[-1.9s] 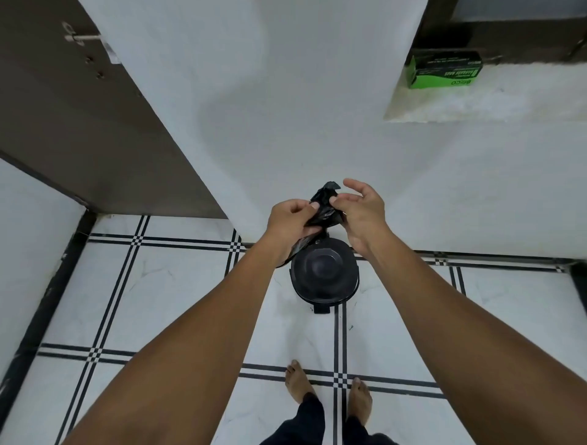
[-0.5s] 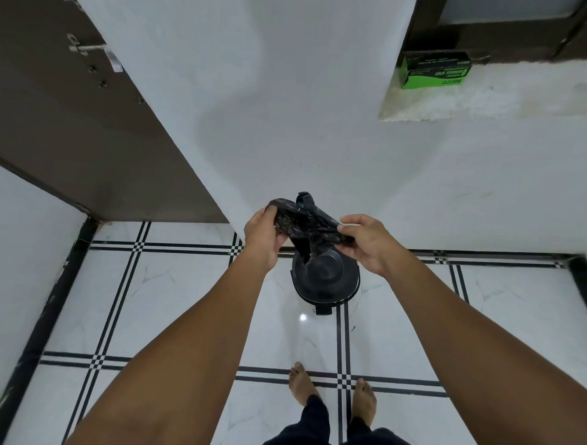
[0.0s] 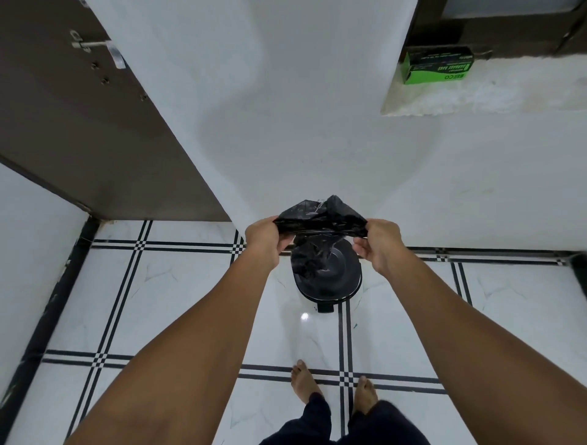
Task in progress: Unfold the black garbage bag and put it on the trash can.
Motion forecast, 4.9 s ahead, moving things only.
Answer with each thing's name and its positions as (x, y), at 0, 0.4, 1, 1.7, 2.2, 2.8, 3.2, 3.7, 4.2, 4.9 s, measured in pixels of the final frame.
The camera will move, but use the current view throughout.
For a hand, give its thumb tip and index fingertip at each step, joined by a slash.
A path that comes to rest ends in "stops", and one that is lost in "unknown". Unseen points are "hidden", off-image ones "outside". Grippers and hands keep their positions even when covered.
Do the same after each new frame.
black garbage bag: (319, 225) (319, 240) (312, 226) (331, 229) (335, 233) (333, 221) (327, 236) (334, 249) (332, 283) (328, 285)
left hand: (278, 234)/(284, 222) (308, 227)/(314, 232) (276, 216)/(278, 193) (298, 207)/(293, 216) (331, 208)/(319, 216) (300, 194)/(312, 208) (317, 215)/(305, 217) (323, 232)/(317, 231) (313, 268)/(310, 270) (292, 293)/(295, 293)
right hand: (367, 231)/(355, 224) (321, 232)/(322, 235) (354, 227)/(346, 222) (361, 216)/(362, 210) (360, 207)/(350, 215) (359, 191)/(342, 203) (342, 225)/(349, 222) (361, 239)/(363, 249) (358, 277)/(359, 280) (358, 288)/(360, 275)

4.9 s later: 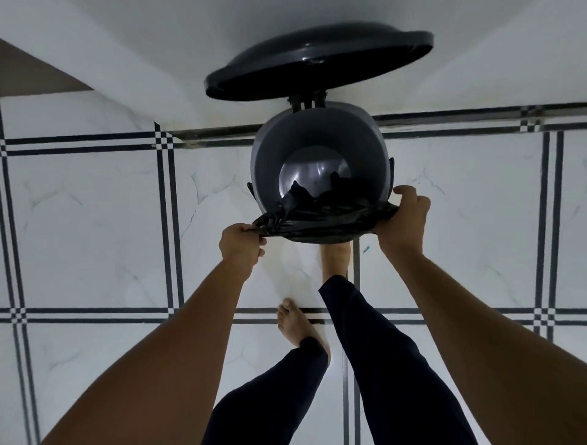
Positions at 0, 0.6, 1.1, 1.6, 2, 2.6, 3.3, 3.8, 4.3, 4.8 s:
black garbage bag: (323, 217) (324, 213) (320, 211) (322, 216) (322, 220) (327, 204) (313, 199) (308, 203) (313, 187) (321, 179)
left hand: (253, 235)/(259, 233) (254, 228)/(258, 226) (262, 193)/(259, 200) (263, 194)/(256, 203) (269, 205)/(268, 211) (264, 184)/(257, 191) (261, 174)/(259, 175) (264, 184)/(262, 181) (250, 172)/(250, 175) (273, 168)/(271, 138)
right hand: (387, 218)/(393, 191) (398, 224)/(391, 215) (397, 201)/(391, 207) (395, 227)/(391, 218) (394, 222)/(389, 219) (390, 186)/(394, 173) (352, 161)/(359, 149) (312, 157)/(318, 159) (371, 121)/(367, 127) (379, 116)/(378, 120)

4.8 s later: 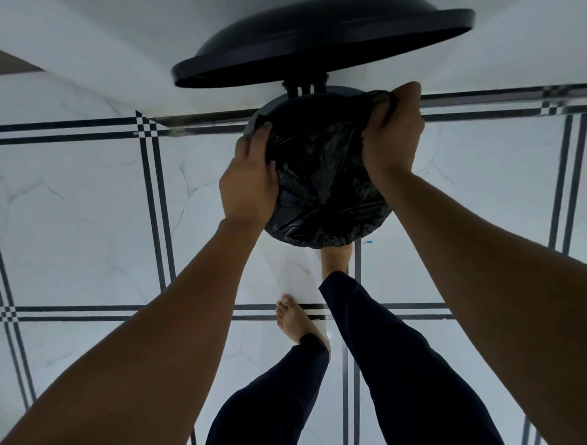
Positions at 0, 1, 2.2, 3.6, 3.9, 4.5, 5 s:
black garbage bag: (323, 176) (319, 173) (323, 164) (320, 164) (319, 161) stops
left hand: (268, 164)/(264, 129) (241, 139)/(243, 130) (236, 113)/(247, 130) (287, 154)/(294, 148) (284, 202)/(279, 165) (306, 216)/(296, 206) (300, 157)/(290, 123)
right hand: (392, 102)/(391, 107) (390, 108)/(383, 97) (364, 77)/(380, 87) (350, 127)/(354, 116) (358, 174)/(348, 146) (343, 158)/(344, 130) (348, 185)/(343, 177)

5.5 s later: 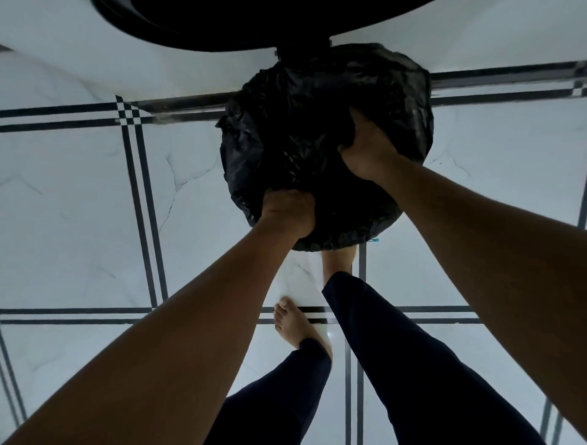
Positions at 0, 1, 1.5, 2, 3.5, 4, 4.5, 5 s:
black garbage bag: (321, 149) (321, 153) (322, 150) (318, 148) (318, 158) (322, 176) (321, 179) (318, 154)
left hand: (305, 209)/(299, 206) (321, 200)/(308, 178) (313, 198)/(301, 176) (335, 178)/(330, 159) (231, 178)/(234, 173) (225, 160)/(219, 141) (264, 134)/(269, 125) (327, 184)/(315, 144)
right hand: (342, 143)/(348, 108) (359, 135)/(351, 112) (366, 113)/(396, 46) (367, 111)/(397, 45) (412, 139)/(415, 152) (410, 141)/(441, 111) (376, 125)/(394, 74) (363, 127)/(387, 75)

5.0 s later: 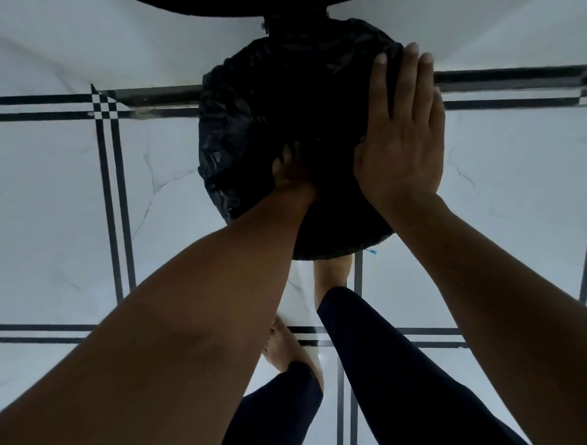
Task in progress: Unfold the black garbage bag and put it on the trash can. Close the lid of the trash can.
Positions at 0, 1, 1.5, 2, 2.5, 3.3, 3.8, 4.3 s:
black garbage bag: (310, 142) (312, 132) (317, 127) (319, 120) (319, 139) hidden hidden hidden
round black trash can lid: (246, 6) (246, 6) (246, 6) (246, 6) (246, 6) hidden outside (318, 133)
left hand: (320, 188)/(308, 144) (204, 64)/(216, 77) (199, 51)/(214, 58) (157, 158)/(170, 166) (223, 201)/(246, 191) unknown
right hand: (365, 115)/(394, 54) (395, 52)/(399, 71) (399, 16)/(399, 26) (455, 118)/(470, 113) (439, 164)/(420, 175) unknown

